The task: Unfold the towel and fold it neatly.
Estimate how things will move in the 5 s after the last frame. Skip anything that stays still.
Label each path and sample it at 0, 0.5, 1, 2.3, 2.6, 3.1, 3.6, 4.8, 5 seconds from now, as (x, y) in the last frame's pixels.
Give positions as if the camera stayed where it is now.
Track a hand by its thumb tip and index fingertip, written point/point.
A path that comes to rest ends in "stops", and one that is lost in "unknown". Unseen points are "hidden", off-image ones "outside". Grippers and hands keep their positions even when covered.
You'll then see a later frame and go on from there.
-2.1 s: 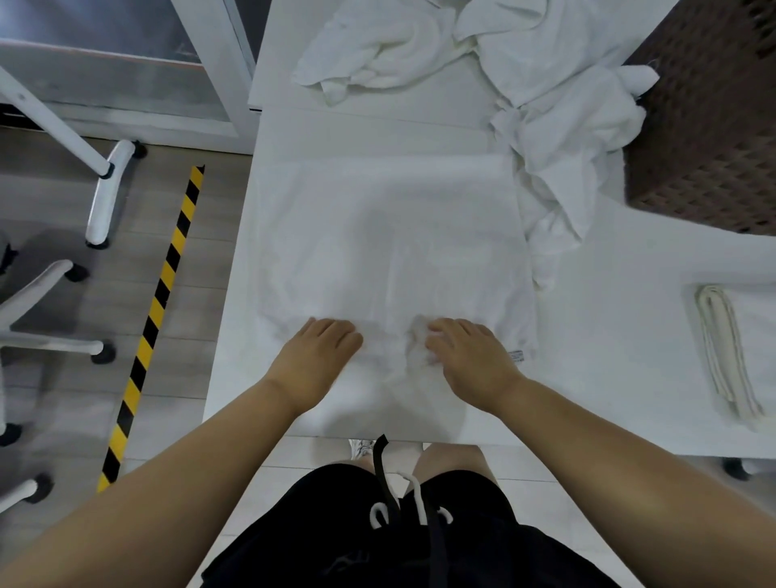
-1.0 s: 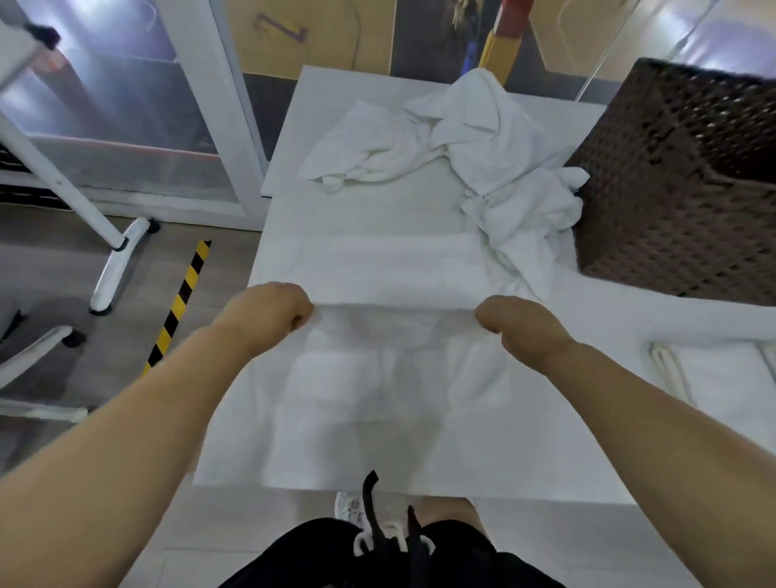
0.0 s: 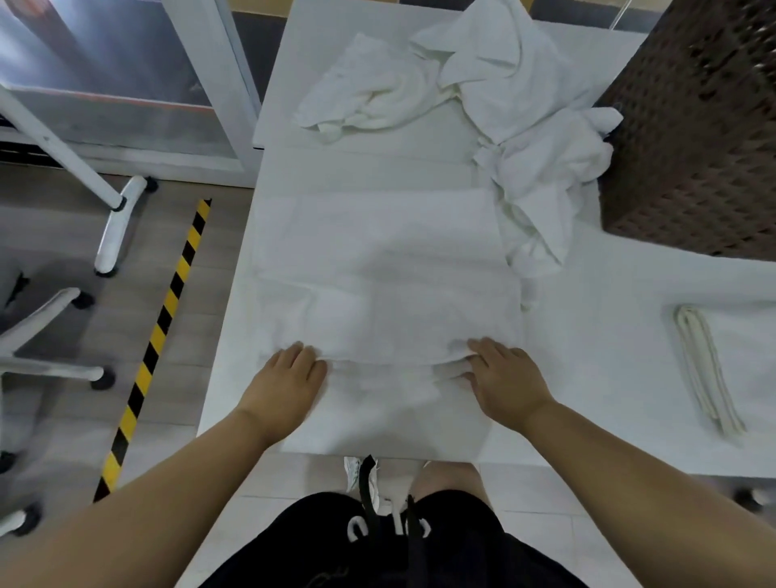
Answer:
white towel: (388, 285) (384, 283) (381, 269) (465, 244) (425, 390) (395, 447) (380, 392) (396, 376) (387, 370)
left hand: (299, 390)/(309, 371) (317, 384)/(306, 387) (272, 315)/(282, 314) (68, 156)/(131, 140) (195, 456)/(271, 413) (238, 464)/(258, 449) (243, 361)/(255, 357) (363, 334)/(361, 312) (350, 328)/(347, 315)
right hand: (482, 393)/(481, 371) (480, 338)/(478, 336) (494, 304)/(504, 306) outside (587, 408)/(587, 412) (548, 436)/(544, 432) (499, 327)/(500, 330) (451, 359)/(456, 339) (435, 352)/(425, 319)

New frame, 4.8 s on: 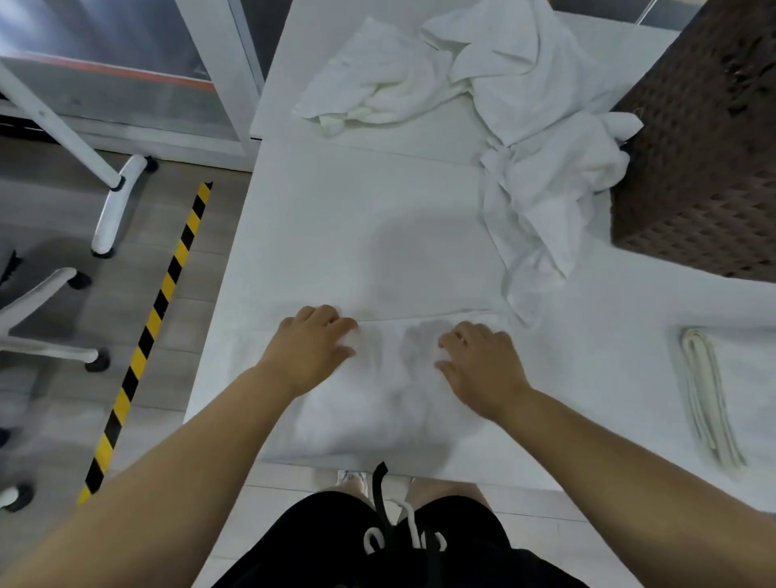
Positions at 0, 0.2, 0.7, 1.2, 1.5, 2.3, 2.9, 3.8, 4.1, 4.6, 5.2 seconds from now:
white towel: (386, 388) (377, 381) (378, 360) (397, 353) (394, 353) (449, 315) (459, 365) (631, 373) (772, 394) outside outside
left hand: (354, 344)/(354, 319) (341, 336)/(339, 321) (348, 322)/(323, 315) (361, 334)/(341, 340) (356, 329)/(346, 314) (402, 269)/(393, 252) (423, 342)/(402, 316) (613, 378)/(597, 360) (767, 391)/(740, 368) (714, 365)/(693, 357) (495, 261)/(485, 261)
right hand: (444, 373)/(451, 353) (427, 365)/(419, 329) (418, 353)/(452, 311) (441, 349)/(469, 344) (440, 352)/(458, 352) (513, 292)/(535, 282) (515, 379)/(545, 352) (697, 407)/(709, 386) outside outside (598, 247)/(597, 229)

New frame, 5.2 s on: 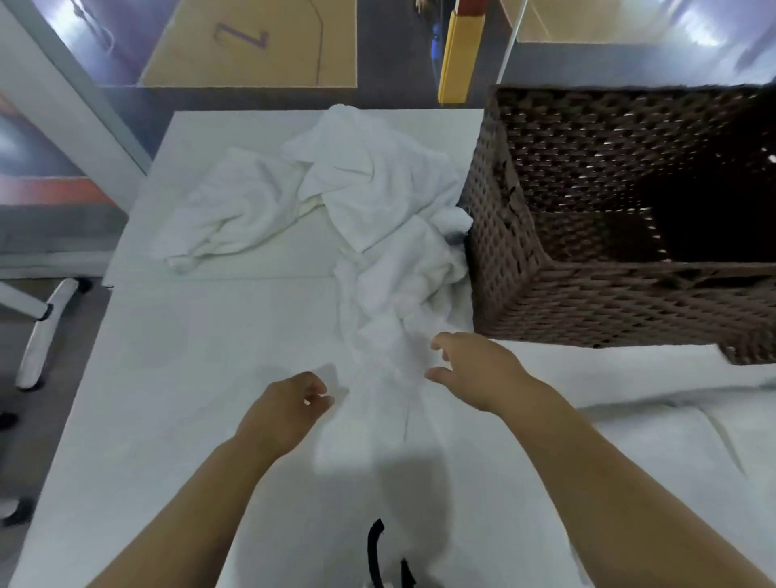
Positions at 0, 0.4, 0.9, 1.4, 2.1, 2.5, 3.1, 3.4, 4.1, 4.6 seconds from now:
white towel: (398, 303) (391, 307) (362, 374) (369, 369) (355, 411) (346, 419) (343, 442) (356, 454) (314, 507) (253, 579)
left hand: (330, 394)/(325, 393) (329, 309)/(325, 309) (340, 370)/(330, 363) (303, 386)/(305, 382) (294, 408)/(264, 372) (310, 437)/(302, 400) (291, 466)/(277, 473) (283, 466)/(267, 475) (232, 514)/(213, 547) (69, 506)/(63, 535)
right hand: (425, 367)/(432, 340) (392, 314)/(403, 289) (382, 415)/(397, 370) (443, 373)/(463, 360) (415, 374)/(428, 348) (412, 416)/(415, 416) (416, 450)/(425, 449) (444, 407)/(466, 410) (428, 492)/(457, 497) (440, 470)/(441, 445)

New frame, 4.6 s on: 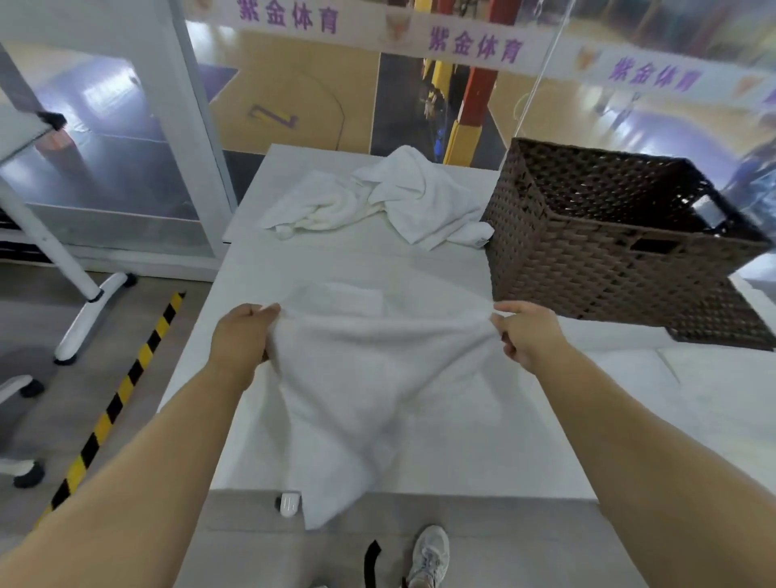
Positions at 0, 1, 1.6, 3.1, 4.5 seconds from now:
white towel: (370, 376) (368, 300) (357, 360) (374, 349) (374, 343)
left hand: (276, 304)/(271, 320) (202, 170)/(195, 157) (198, 216)/(197, 214) (313, 365)/(305, 355) (306, 407)/(288, 419)
right hand: (490, 317)/(490, 306) (569, 179)/(573, 160) (547, 259)/(538, 258) (442, 363)/(450, 359) (440, 406)/(440, 394)

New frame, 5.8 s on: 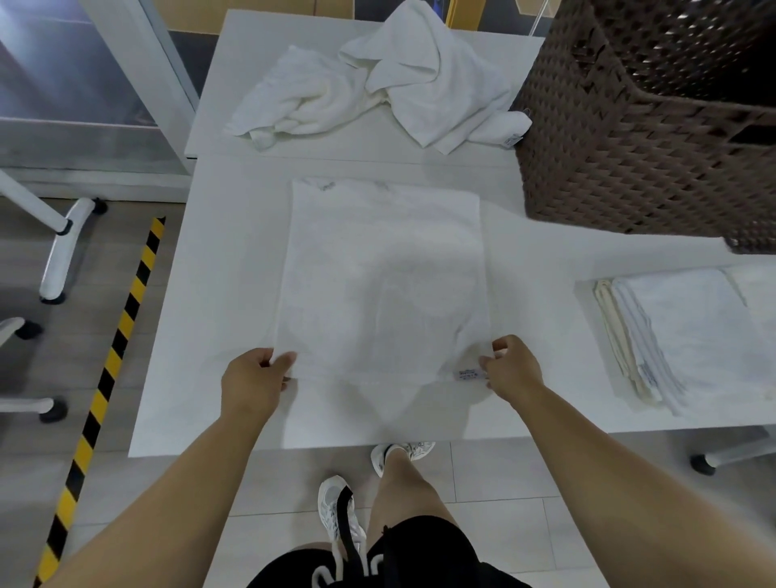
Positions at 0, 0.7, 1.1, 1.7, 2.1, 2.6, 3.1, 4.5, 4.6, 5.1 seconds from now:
white towel: (383, 285) (387, 258) (409, 240) (413, 113) (382, 281) (383, 344) (390, 337) (391, 293) (393, 293) (399, 297)
left hand: (289, 351)/(279, 373) (304, 317)/(289, 272) (232, 132)/(233, 141) outside (255, 306)/(263, 318) (277, 299)/(274, 305) (292, 270)/(287, 274) (354, 287)/(332, 298) (358, 271)/(337, 291) (366, 273)/(345, 275)
right hand: (481, 357)/(488, 351) (496, 323)/(511, 278) (603, 177)/(614, 196) (650, 35)/(664, 25) (520, 326)/(531, 332) (491, 315)/(507, 330) (479, 282)/(486, 294) (430, 251)/(430, 227) (434, 251)/(447, 221) (439, 287)/(448, 286)

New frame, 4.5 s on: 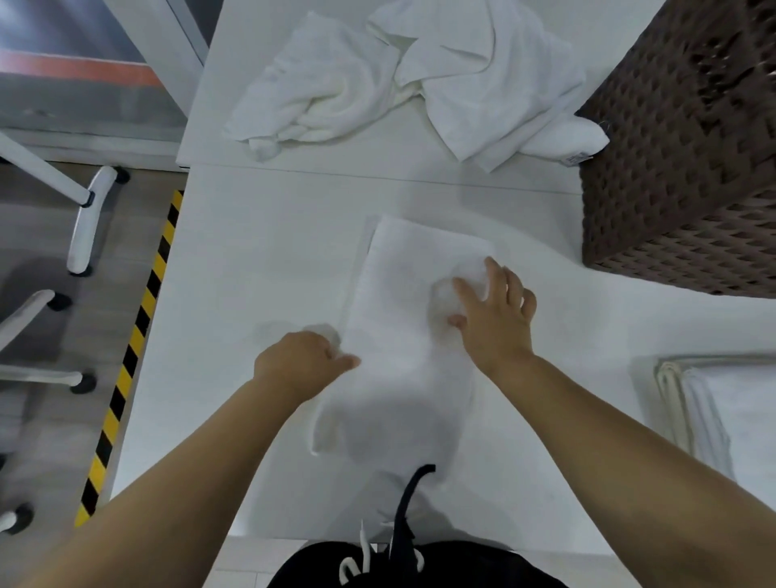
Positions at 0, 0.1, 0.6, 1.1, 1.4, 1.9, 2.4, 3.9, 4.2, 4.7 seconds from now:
white towel: (403, 346) (406, 346) (412, 351) (409, 389) (434, 439) (519, 485) (732, 430) outside outside hidden
left hand: (356, 354)/(327, 370) (361, 336)/(335, 358) (370, 339)/(344, 347) (351, 440)/(345, 375) (360, 484)/(358, 480) (484, 468)/(464, 435) outside (474, 293)/(465, 293) (375, 211)/(370, 207) (331, 133)/(329, 96)
right hand: (453, 309)/(457, 277) (458, 311)/(478, 272) (458, 361)/(469, 359) (456, 448)/(477, 380) (488, 530)/(528, 511) (644, 522)/(687, 538) outside (610, 323)/(600, 286) (492, 227)/(493, 206) (444, 138)/(452, 129)

